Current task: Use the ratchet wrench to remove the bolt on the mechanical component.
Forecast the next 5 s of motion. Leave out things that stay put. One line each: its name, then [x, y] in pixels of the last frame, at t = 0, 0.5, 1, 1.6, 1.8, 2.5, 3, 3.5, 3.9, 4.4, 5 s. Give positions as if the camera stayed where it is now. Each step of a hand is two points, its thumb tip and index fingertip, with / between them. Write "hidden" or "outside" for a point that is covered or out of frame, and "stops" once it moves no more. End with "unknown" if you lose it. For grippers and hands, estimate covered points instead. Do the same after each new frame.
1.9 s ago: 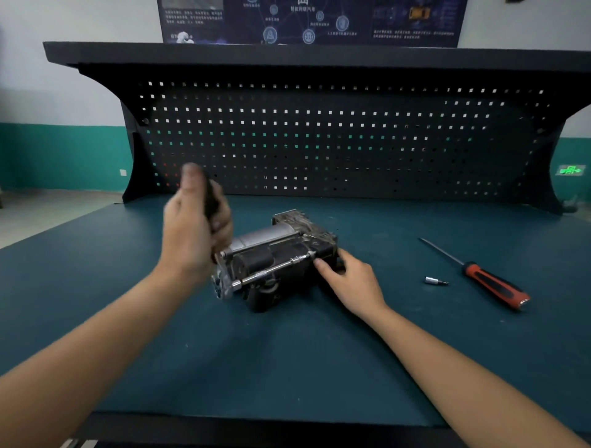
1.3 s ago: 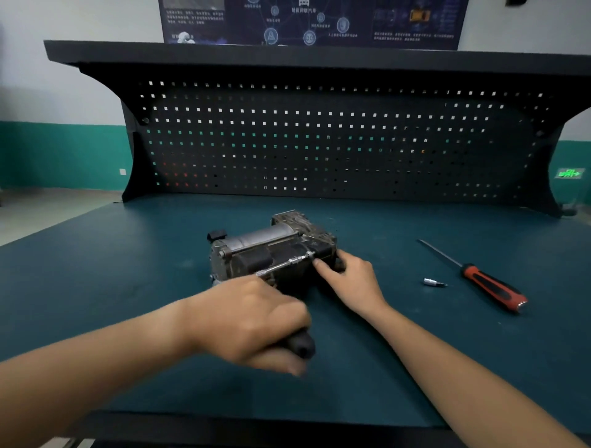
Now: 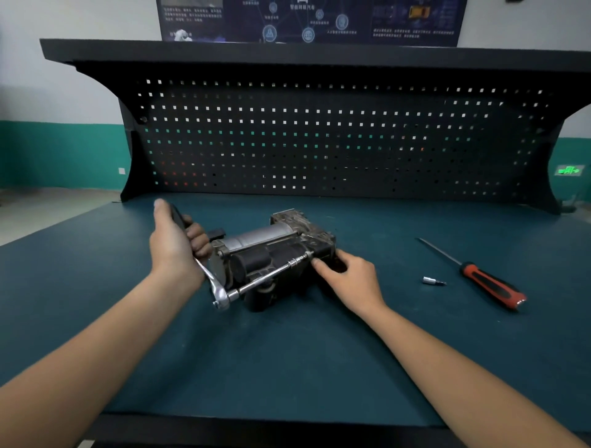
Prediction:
ratchet wrench with extension bar: [219, 295] [270, 275] [220, 299] [213, 283] [212, 285] [216, 291] [277, 262] [206, 288] [267, 274] [205, 280] [284, 257]
left hand: [164, 199]/[181, 221] [257, 257]/[266, 279] [169, 200]/[184, 222] [173, 184]/[183, 206] [180, 208]/[182, 222] [161, 196]/[179, 216] [273, 245]/[273, 264] [178, 232]/[172, 243] [264, 254]/[271, 287] [177, 215]/[175, 231] [288, 238]/[290, 254]

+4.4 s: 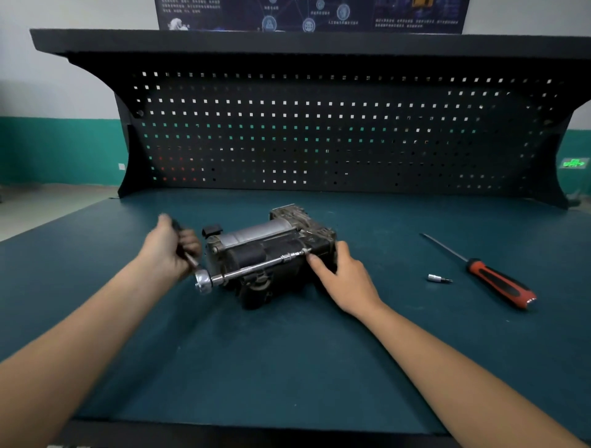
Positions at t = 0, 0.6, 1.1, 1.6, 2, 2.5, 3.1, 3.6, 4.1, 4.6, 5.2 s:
ratchet wrench with extension bar: [202, 279] [282, 258] [208, 294] [203, 283] [207, 292] [199, 273] [215, 292] [204, 304] [224, 296] [219, 294] [263, 274]
left hand: [172, 212]/[170, 228] [286, 238]/[289, 255] [151, 175]/[178, 202] [154, 158]/[182, 189] [153, 173]/[178, 199] [155, 148]/[189, 187] [317, 357]/[293, 339] [181, 233]/[168, 245] [212, 219]/[235, 230] [194, 216]/[223, 225] [262, 232]/[277, 250]

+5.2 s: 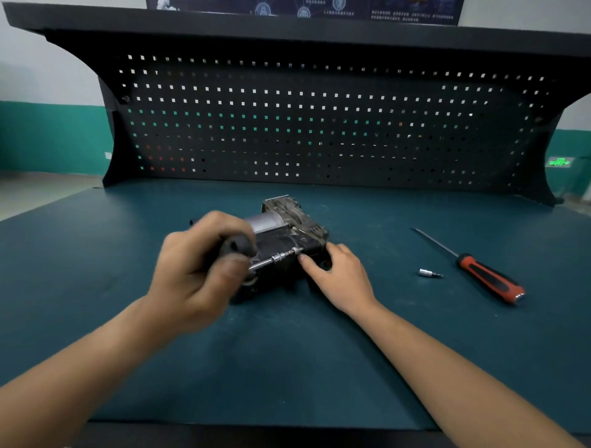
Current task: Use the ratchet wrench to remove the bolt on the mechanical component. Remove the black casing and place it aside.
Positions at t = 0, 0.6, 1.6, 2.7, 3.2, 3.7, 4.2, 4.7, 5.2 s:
ratchet wrench with extension bar: [251, 268] [198, 272] [188, 276] [192, 281] [234, 292] [144, 367] [160, 350] stops
black plastic casing: [271, 251] [271, 251] [271, 251] [271, 251] [271, 251] [271, 251] [271, 251] [244, 260] [241, 260]
long silver bolt: hidden hidden hidden hidden [296, 250] [292, 251] [292, 250] [286, 251] [276, 238]
left hand: [250, 223]/[266, 243] [131, 168]/[150, 194] [152, 213]/[145, 226] [156, 207]/[153, 223] [306, 374]/[286, 361] [93, 230]/[110, 262] [177, 254]/[164, 281] [260, 286]/[234, 222] [251, 283]/[236, 234]
right hand: [300, 253]/[310, 255] [300, 253]/[310, 256] [301, 253]/[309, 255] [300, 251]/[312, 256] [295, 259]/[298, 232] [294, 258]/[293, 245] [296, 256]/[294, 242] [291, 256]/[288, 244] [276, 242]/[276, 229]

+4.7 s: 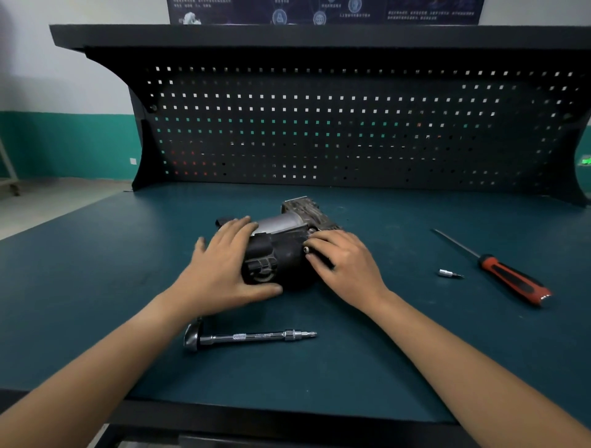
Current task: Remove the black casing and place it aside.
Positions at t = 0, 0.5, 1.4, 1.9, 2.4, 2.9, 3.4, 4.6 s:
black plastic casing: [272, 256] [269, 256] [148, 233] [181, 228] [189, 223] stops
silver cylindrical motor assembly: [278, 224] [278, 224] [278, 224] [278, 224] [278, 224] [278, 224] [278, 237] [310, 242]
long silver bolt: [307, 249] [298, 237] [334, 260] [324, 267] [288, 253] [208, 252] [166, 249] [161, 250]
left hand: [283, 282]/[257, 222] [274, 279]/[260, 234] [106, 213]/[111, 228] [156, 225]/[146, 228] [181, 202]/[185, 195] [203, 253]/[203, 250] [161, 249]/[162, 247] [273, 242]/[277, 229]
right hand: [311, 255]/[308, 243] [298, 240]/[298, 228] [330, 239]/[326, 238] [318, 247]/[314, 244] [295, 258]/[285, 237] [224, 258]/[229, 244] [308, 254]/[336, 218] [366, 229]/[372, 229]

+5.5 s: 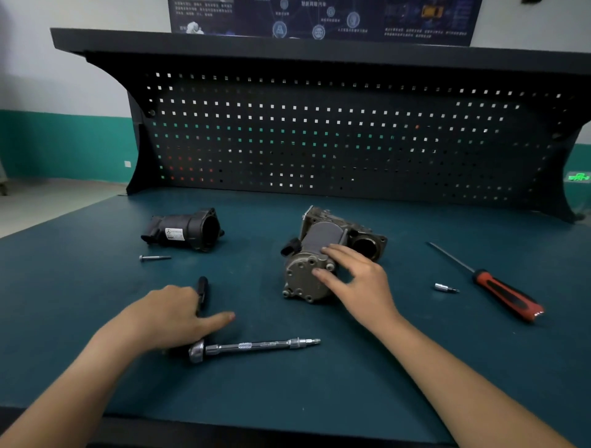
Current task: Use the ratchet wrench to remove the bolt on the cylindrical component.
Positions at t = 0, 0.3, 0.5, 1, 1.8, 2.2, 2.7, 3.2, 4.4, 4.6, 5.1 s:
ratchet wrench with extension bar: [197, 350] [193, 339] [197, 324] [190, 357] [243, 345] [247, 352] [290, 328] [311, 280] [233, 340] [244, 338] [237, 335]
left hand: [232, 311]/[182, 323] [203, 298]/[183, 314] [192, 287]/[187, 304] [197, 289]/[200, 287] [147, 259]/[205, 288] [168, 280]/[215, 299] [368, 372]/[340, 347] [319, 289]/[329, 284] [133, 233]/[167, 253] [138, 222]/[187, 247] [149, 207]/[184, 248]
right hand: [314, 270]/[320, 245] [316, 273]/[319, 244] [317, 273]/[319, 245] [323, 276]/[329, 259] [326, 275]/[327, 259] [324, 275]/[324, 258] [322, 277]/[323, 258] [317, 275]/[321, 259] [368, 239]/[369, 229] [364, 241]/[367, 230] [365, 244]/[371, 229]

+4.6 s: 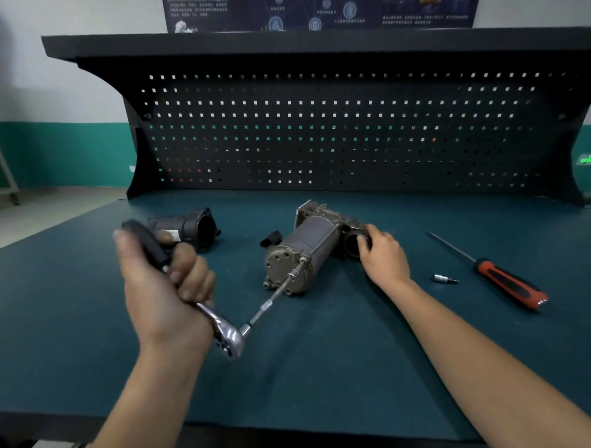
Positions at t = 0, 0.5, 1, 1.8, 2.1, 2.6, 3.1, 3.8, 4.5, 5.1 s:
ratchet wrench with extension bar: [228, 337] [219, 334] [215, 345] [213, 327] [208, 329] [282, 343] [221, 334] [228, 335] [213, 331] [262, 232]
left hand: [117, 225]/[165, 248] [126, 209]/[161, 248] [317, 433]/[299, 408] [345, 432]/[310, 385] [126, 204]/[165, 245] [331, 350]/[315, 349] [95, 236]/[136, 265] [141, 203]/[184, 250] [340, 384]/[318, 364] [275, 227]/[283, 264]
right hand: [360, 234]/[364, 223] [361, 237]/[368, 222] [360, 242]/[368, 218] [368, 237]/[365, 218] [367, 238]/[365, 219] [288, 271]/[272, 285] [273, 268]/[269, 275] [274, 264]/[268, 276] [279, 264]/[263, 270] [281, 262]/[272, 269]

